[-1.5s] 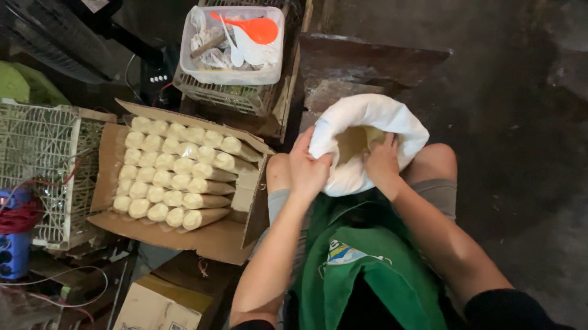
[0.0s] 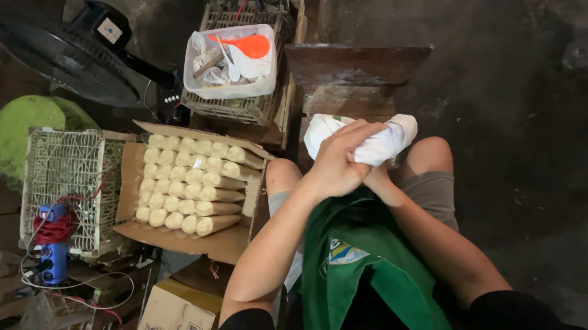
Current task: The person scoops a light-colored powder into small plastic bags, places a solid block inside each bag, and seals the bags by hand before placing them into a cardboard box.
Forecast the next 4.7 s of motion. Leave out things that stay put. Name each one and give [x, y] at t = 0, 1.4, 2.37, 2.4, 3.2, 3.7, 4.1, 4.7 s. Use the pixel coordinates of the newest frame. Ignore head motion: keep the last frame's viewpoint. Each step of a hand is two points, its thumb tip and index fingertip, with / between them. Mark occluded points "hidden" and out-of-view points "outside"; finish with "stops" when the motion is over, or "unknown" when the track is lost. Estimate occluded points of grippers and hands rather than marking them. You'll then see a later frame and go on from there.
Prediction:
white cloth sack of powder: [360, 140] [359, 149] [345, 150] [343, 150] [343, 157] [345, 152] [348, 146] [355, 150]
pale yellow scoop: hidden [357, 145] [347, 157] [346, 157] [345, 161] [346, 153] hidden hidden
left hand: [363, 161]/[384, 127] [331, 190]/[296, 181] [304, 132]/[297, 131] [302, 135]/[294, 134] [312, 130]/[309, 118] [328, 147]/[322, 122] [336, 152]/[333, 125] [335, 152]/[337, 135]
right hand: [348, 156]/[352, 140] [376, 146]/[374, 146] [364, 162]/[360, 158] [364, 162]/[360, 157] [359, 163]/[366, 169] [357, 151]/[362, 151] [361, 149]/[364, 144] [361, 140]/[356, 135]

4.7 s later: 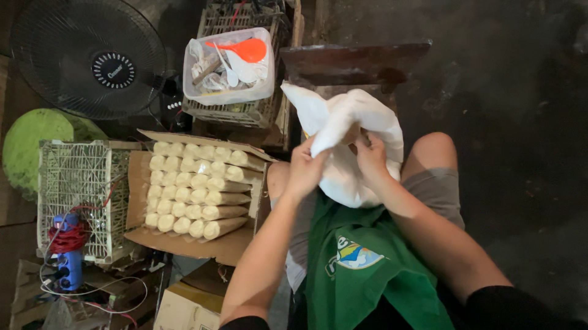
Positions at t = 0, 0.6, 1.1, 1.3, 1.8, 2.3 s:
white cloth sack of powder: [352, 147] [345, 144] [343, 143] stops
left hand: [330, 151]/[331, 133] [295, 134]/[287, 134] [294, 133]/[288, 135] [295, 132]/[288, 135] [318, 146]/[303, 140] [361, 160]/[346, 130]
right hand: [357, 136]/[352, 132] [356, 143]/[361, 142] [359, 140]/[362, 141] [361, 140]/[362, 143] [348, 147]/[354, 134] [383, 118]/[344, 117]

